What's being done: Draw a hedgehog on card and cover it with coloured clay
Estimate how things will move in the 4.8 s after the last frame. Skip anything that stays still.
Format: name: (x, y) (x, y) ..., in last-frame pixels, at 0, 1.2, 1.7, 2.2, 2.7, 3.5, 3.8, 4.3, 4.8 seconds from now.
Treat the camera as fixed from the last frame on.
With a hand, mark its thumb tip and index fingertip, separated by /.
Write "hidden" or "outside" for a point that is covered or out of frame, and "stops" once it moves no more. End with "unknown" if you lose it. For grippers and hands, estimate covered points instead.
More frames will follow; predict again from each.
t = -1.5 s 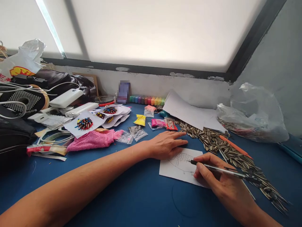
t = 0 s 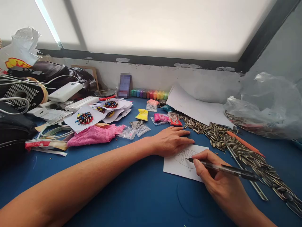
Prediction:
black pen: (223, 168) (233, 167) (225, 168) (225, 168) (226, 170) (226, 171) (230, 168) stops
right hand: (194, 159)/(193, 165) (201, 157)/(201, 163) (196, 158)/(195, 163) (196, 159)/(196, 164) (197, 159)/(196, 166) (197, 160)/(197, 168) (201, 158)/(201, 167) stops

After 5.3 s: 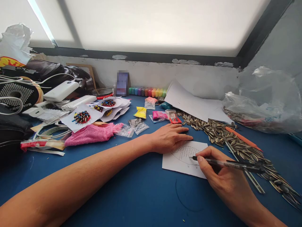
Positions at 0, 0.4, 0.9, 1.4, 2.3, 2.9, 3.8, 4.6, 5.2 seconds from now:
black pen: (227, 163) (228, 163) (232, 163) (230, 164) (232, 165) (240, 161) (237, 170) (236, 170) (238, 168)
right hand: (197, 154)/(198, 163) (199, 155)/(200, 164) (202, 154)/(202, 162) (200, 156)/(201, 163) (202, 156)/(201, 164) (208, 153)/(209, 163) (204, 160)/(202, 162) (204, 160)/(203, 164) (206, 157)/(205, 162)

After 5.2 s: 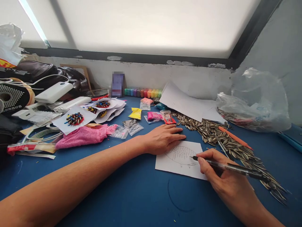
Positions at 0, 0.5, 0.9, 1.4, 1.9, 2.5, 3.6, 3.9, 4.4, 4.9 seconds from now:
black pen: (227, 166) (227, 168) (234, 167) (230, 166) (230, 167) (235, 166) (240, 163) (237, 164) (236, 164) (242, 162)
right hand: (198, 157)/(197, 162) (198, 158)/(197, 164) (203, 157)/(202, 164) (201, 157)/(200, 163) (200, 158)/(200, 164) (204, 157)/(204, 163) (210, 155)/(209, 164) (207, 156)/(206, 164) (207, 157)/(207, 165) (211, 155)/(210, 163)

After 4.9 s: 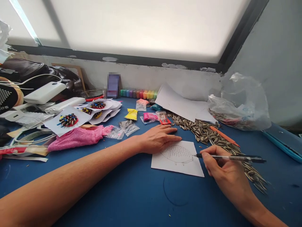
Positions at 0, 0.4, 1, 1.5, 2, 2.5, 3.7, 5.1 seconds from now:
black pen: (229, 158) (230, 161) (226, 161) (226, 161) (225, 164) (214, 166) (218, 165) (225, 167)
left hand: (174, 142)/(181, 140) (174, 142)/(181, 140) (175, 142)/(181, 139) (175, 142)/(181, 139) (174, 142)/(181, 139) (175, 142)/(181, 139) (174, 142)/(181, 139) (173, 142)/(175, 138)
right hand: (203, 152)/(202, 160) (203, 154)/(202, 162) (201, 155)/(200, 164) (201, 155)/(202, 165) (194, 155)/(194, 160) (189, 158)/(188, 161) (190, 158)/(190, 161) (197, 155)/(197, 160)

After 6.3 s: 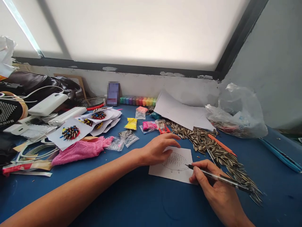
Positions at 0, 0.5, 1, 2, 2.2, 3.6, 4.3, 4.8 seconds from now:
black pen: (218, 177) (220, 168) (212, 165) (204, 164) (205, 164) (206, 165) stops
white card with hedgehog drawing: (172, 165) (170, 156) stops
left hand: (170, 151)/(181, 150) (178, 172)/(185, 148) (179, 172)/(182, 145) (178, 171)/(182, 146) (178, 170)/(180, 144) (178, 164)/(183, 148) unknown
right hand: (193, 166)/(191, 170) (195, 157)/(192, 162) (189, 155)/(190, 165) (184, 156)/(184, 163) (184, 157)/(184, 162) (185, 156)/(185, 163) (187, 155)/(188, 163) (188, 156)/(189, 163)

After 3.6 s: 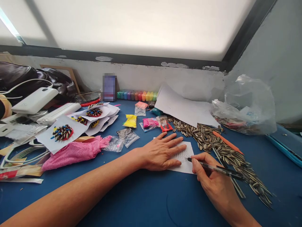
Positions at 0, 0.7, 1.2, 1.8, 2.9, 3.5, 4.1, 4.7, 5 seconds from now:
black pen: (215, 168) (217, 167) (217, 167) (223, 168) (210, 167) (196, 164) (195, 165) (195, 166) (205, 165)
right hand: (191, 158)/(191, 165) (194, 157)/(194, 165) (195, 158)/(195, 165) (199, 157)/(198, 164) (184, 157)/(184, 161) (177, 156)/(177, 163) (175, 156)/(177, 164) (175, 157)/(177, 164) (181, 154)/(183, 161)

